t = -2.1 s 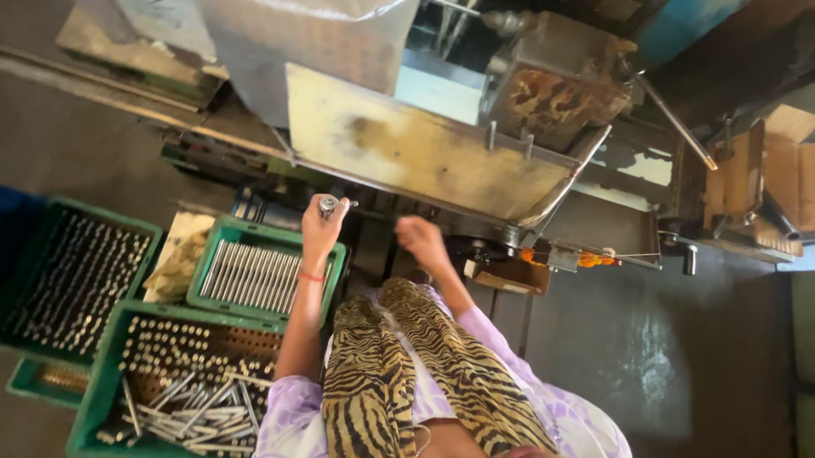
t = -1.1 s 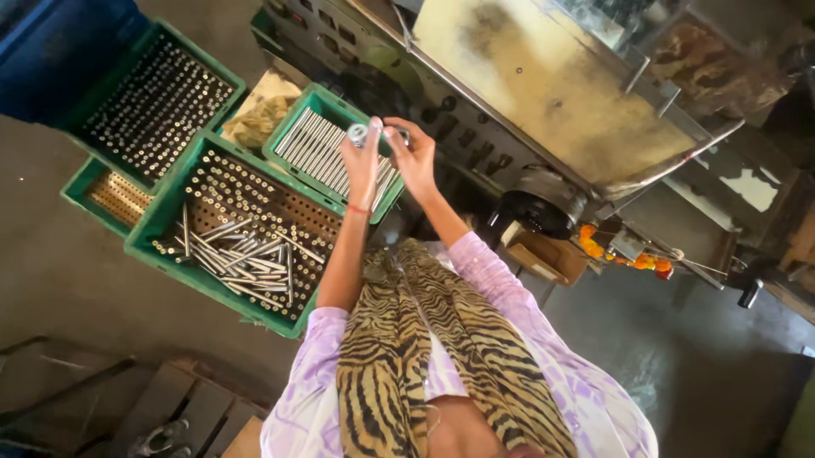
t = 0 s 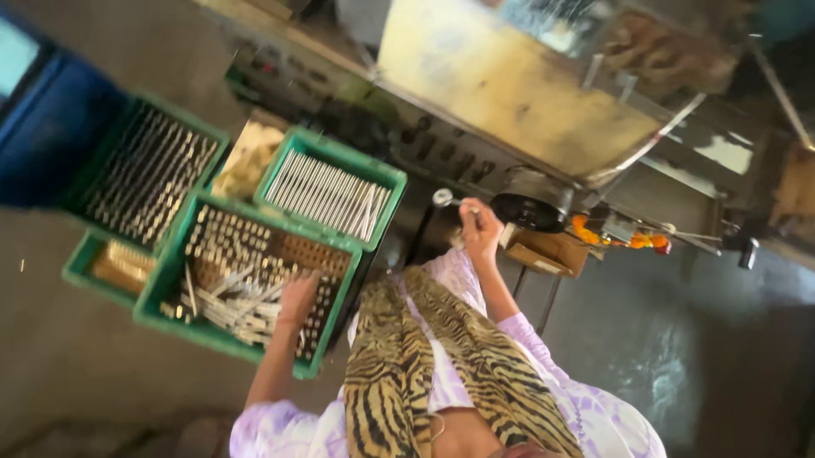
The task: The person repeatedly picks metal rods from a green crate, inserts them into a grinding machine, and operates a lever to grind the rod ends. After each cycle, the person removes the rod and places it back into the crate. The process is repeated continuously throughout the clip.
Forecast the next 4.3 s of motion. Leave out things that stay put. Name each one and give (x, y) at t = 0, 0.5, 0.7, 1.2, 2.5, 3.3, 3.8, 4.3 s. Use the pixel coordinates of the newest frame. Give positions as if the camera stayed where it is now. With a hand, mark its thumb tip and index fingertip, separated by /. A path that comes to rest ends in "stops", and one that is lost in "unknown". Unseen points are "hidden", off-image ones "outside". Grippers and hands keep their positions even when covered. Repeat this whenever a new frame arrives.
ring-shaped steel driving clamp: (443, 198) (458, 190) (498, 205) (526, 253) (456, 189) (472, 155) (382, 173) (373, 185)
short steel rod: hidden (447, 203) (480, 237) (523, 256) (446, 222) (455, 192) (390, 204) (380, 218)
small hex key: hidden hidden hidden hidden (485, 213) (492, 169) (507, 226) (474, 249)
left hand: (317, 272)/(321, 264) (458, 201)/(458, 176) (498, 213)/(499, 196) (538, 267)/(535, 249) (473, 194)/(468, 188) (483, 157)/(480, 159) (378, 156)/(382, 172) (370, 174)/(374, 190)
right hand: (463, 205)/(465, 199) (485, 199)/(480, 192) (524, 219)/(524, 210) (561, 246)/(544, 264) (486, 233)/(501, 234) (495, 175)/(507, 196) (496, 218)/(504, 233) (460, 241)/(473, 256)

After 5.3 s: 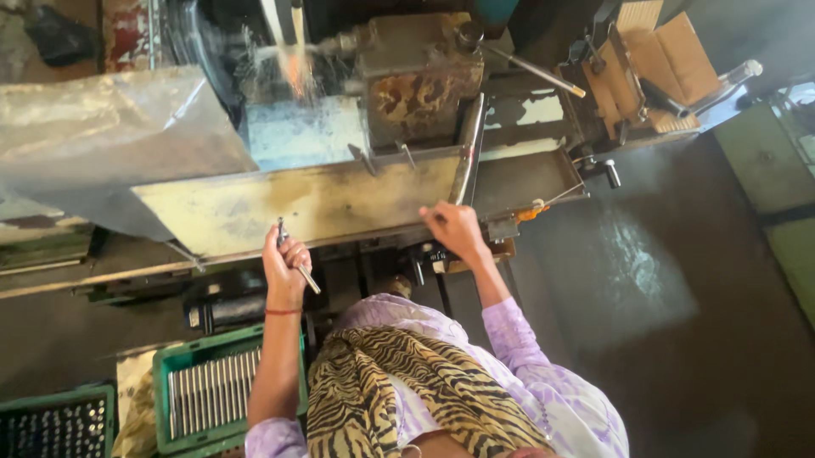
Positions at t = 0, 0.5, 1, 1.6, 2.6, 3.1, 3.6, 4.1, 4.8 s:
long steel tailstock lever: (535, 70) (522, 60) (523, 64) (521, 67) (521, 64) (521, 63) (522, 60) (520, 59) (529, 65)
ring-shaped steel driving clamp: (281, 234) (303, 90) (280, 62) (276, 72) (272, 53) (271, 48) (265, 55) (255, 55) hidden
ring-shaped steel driving clamp: hidden hidden (254, 54) (254, 54) (273, 39) (264, 52) (259, 63) (247, 66) (260, 139)
short steel rod: (299, 265) (326, 127) (310, 85) (305, 90) (313, 83) (303, 54) (295, 62) (286, 54) hidden
short steel rod: hidden (286, 50) (286, 50) (286, 50) (302, 60) (295, 54) (290, 64) (278, 59) (264, 150)
left hand: (272, 220)/(278, 242) (308, 70)/(303, 78) (291, 32)/(288, 41) (291, 43)/(275, 45) (294, 24)/(278, 27) (295, 31)/(271, 34) (288, 39)/(261, 45) (273, 34)/(245, 43) (287, 136)/(283, 145)
right hand: (420, 209)/(435, 218) (564, 51)/(573, 59) (563, 58)/(565, 78) (566, 62)/(566, 81) (570, 63)/(570, 83) (572, 61)/(573, 82) (574, 61)/(573, 84) (561, 71)/(568, 83) (513, 222)/(505, 225)

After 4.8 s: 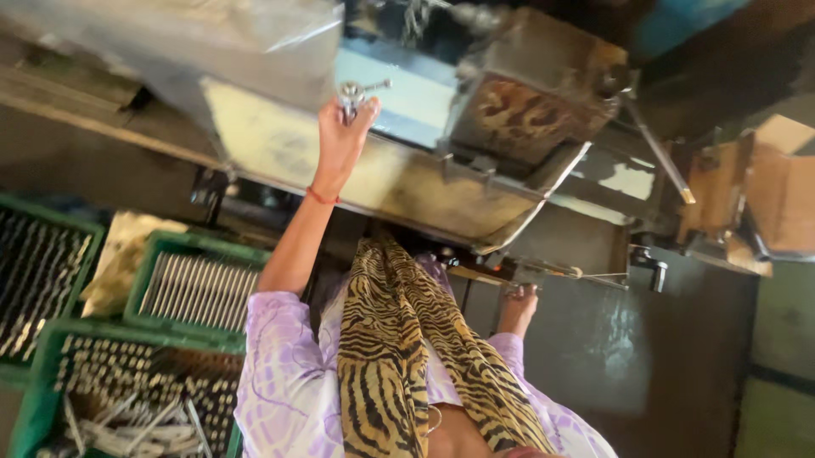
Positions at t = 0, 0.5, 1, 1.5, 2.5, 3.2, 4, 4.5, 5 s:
ring-shaped steel driving clamp: (350, 92) (251, 239) (209, 298) (212, 312) (295, 250) (317, 286) (265, 296) (289, 325) (271, 315)
short steel rod: (349, 106) (251, 241) (211, 298) (213, 313) (248, 310) hidden hidden hidden hidden
short steel rod: hidden hidden hidden hidden hidden hidden (269, 302) (283, 331) (265, 348)
left hand: (377, 98)/(369, 105) (270, 229)/(253, 238) (224, 271)/(230, 295) (230, 286)/(222, 306) (255, 307)/(256, 293) (193, 378)/(181, 388) (287, 296)/(271, 275) (302, 332)/(290, 317) (297, 308)/(291, 307)
right hand: (541, 275)/(531, 273) (389, 223)/(381, 220) (246, 266)/(252, 279) (249, 274)/(243, 280) (345, 246)/(346, 235) (353, 281)/(355, 272) (304, 297)/(304, 284) (329, 292)/(320, 300) (308, 320)/(322, 304)

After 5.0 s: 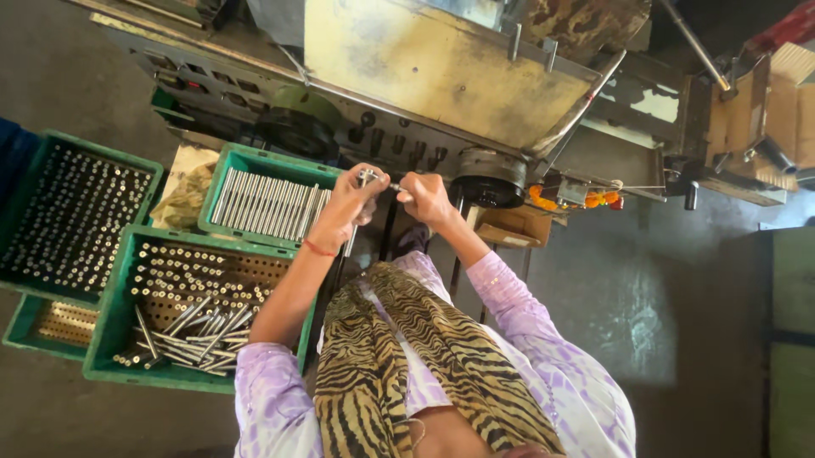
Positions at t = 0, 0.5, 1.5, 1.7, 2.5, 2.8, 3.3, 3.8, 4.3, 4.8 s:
long steel tailstock lever: (697, 45) (697, 45) (697, 45) (697, 45) (697, 45) (697, 45) (686, 34) (679, 44) stops
ring-shaped steel driving clamp: (367, 177) (379, 187) (382, 194) (370, 193) (298, 174) (392, 54) outside outside outside outside
short steel rod: (355, 219) (375, 200) (380, 227) (365, 233) (316, 199) (390, 103) outside outside outside outside
small hex key: (397, 188) (414, 197) (416, 209) (409, 211) (455, 179) hidden hidden hidden hidden hidden
left hand: (387, 178)/(379, 179) (404, 188)/(393, 181) (405, 194)/(396, 193) (376, 189)/(374, 192) (287, 156)/(297, 169) (388, 43)/(383, 62) outside outside outside outside
right hand: (395, 192)/(403, 185) (414, 200)/(414, 191) (421, 221)/(419, 222) (400, 215)/(411, 218) (444, 176)/(457, 185) (558, 88)/(567, 100) (726, 44)/(731, 60) (724, 53)/(708, 86) (728, 55)/(710, 88) (731, 54)/(713, 89)

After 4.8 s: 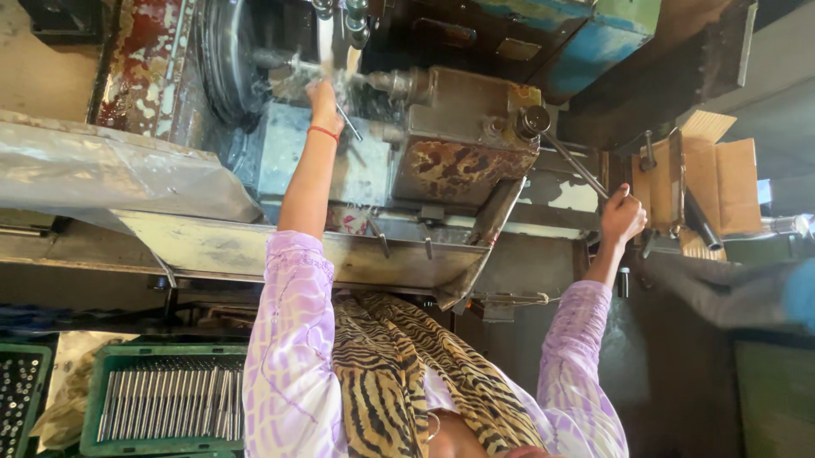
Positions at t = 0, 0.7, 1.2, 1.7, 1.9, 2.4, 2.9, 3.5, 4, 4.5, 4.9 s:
ring-shaped steel driving clamp: (295, 64) (312, 65) (313, 58) (287, 74) (284, 73) (280, 52) (245, 227) (176, 346) (175, 398) (165, 426) (134, 407)
ring-shaped steel driving clamp: (313, 84) (323, 75) (324, 52) (295, 64) (295, 63) (291, 66) (286, 71) hidden hidden hidden hidden
short steel rod: (329, 71) (342, 84) (344, 76) (321, 83) (319, 78) (318, 72) (245, 233) (180, 351) (191, 409) (206, 411) (174, 376)
short steel rod: (343, 116) (351, 98) (354, 74) (328, 78) (329, 71) (337, 71) (337, 71) hidden hidden hidden hidden
small metal snap gauge: (428, 248) (428, 248) (428, 248) (428, 248) (428, 248) (428, 248) (428, 248) (407, 223) (216, 396) (241, 398) (334, 333)
left hand: (327, 59)/(321, 61) (342, 46)/(333, 44) (351, 50)/(328, 38) (321, 55)/(294, 49) (316, 51)/(285, 45) (300, 25)/(295, 30) (273, 224)/(271, 246) (156, 337)/(161, 322) (175, 383)/(169, 369) (157, 413)/(149, 401) (112, 396)/(128, 369)
right hand: (629, 170)/(619, 198) (628, 173)/(619, 196) (630, 174)/(619, 197) (630, 173)/(620, 195) (617, 183)/(610, 202) (598, 261)/(577, 270) (516, 296)/(513, 302) (413, 203)/(414, 200) (215, 378)/(227, 375) (229, 375)/(246, 372) (337, 324)/(331, 314)

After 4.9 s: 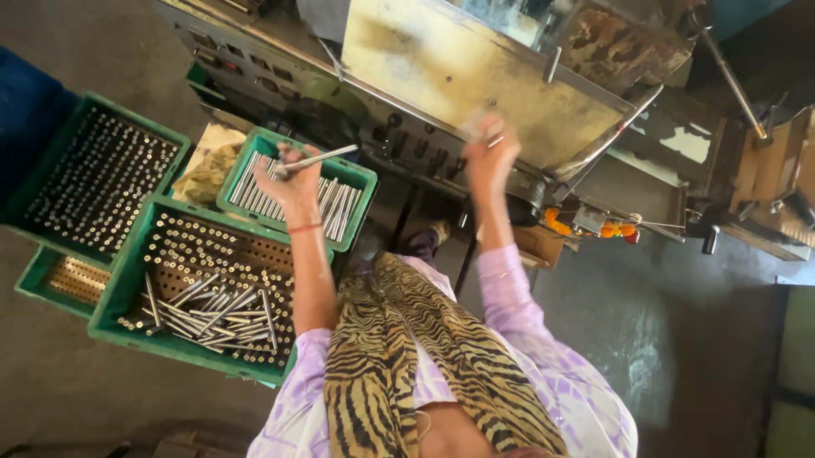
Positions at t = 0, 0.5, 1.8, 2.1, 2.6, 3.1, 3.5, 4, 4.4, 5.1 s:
ring-shaped steel driving clamp: (280, 170) (321, 161) (338, 133) (387, 153) (409, 183) (387, 187) (377, 178) (399, 199) (402, 182) (422, 181)
short steel rod: (317, 158) (320, 164) (328, 205) (323, 207) hidden hidden hidden hidden hidden hidden
short steel rod: hidden hidden hidden hidden hidden (300, 250) (371, 194) (396, 202) (390, 215) (409, 215)
small metal snap gauge: (485, 132) (570, 80) (582, 80) stops
left hand: (269, 153)/(284, 139) (341, 147)/(335, 163) (352, 189)/(345, 190) (331, 213)/(335, 199) (295, 269)/(299, 273) (277, 228)/(285, 225) (383, 191)/(379, 170) (412, 206)/(404, 189) (424, 189)/(415, 185) (439, 189)/(433, 185)
right hand: (477, 141)/(480, 124) (540, 76)/(535, 76) (368, 136)/(369, 131) (415, 160)/(417, 154) (431, 190)/(432, 184) (411, 194)/(411, 187) (411, 187)/(407, 180) (433, 187)/(419, 209) (434, 200)/(438, 194) (441, 200)/(451, 198)

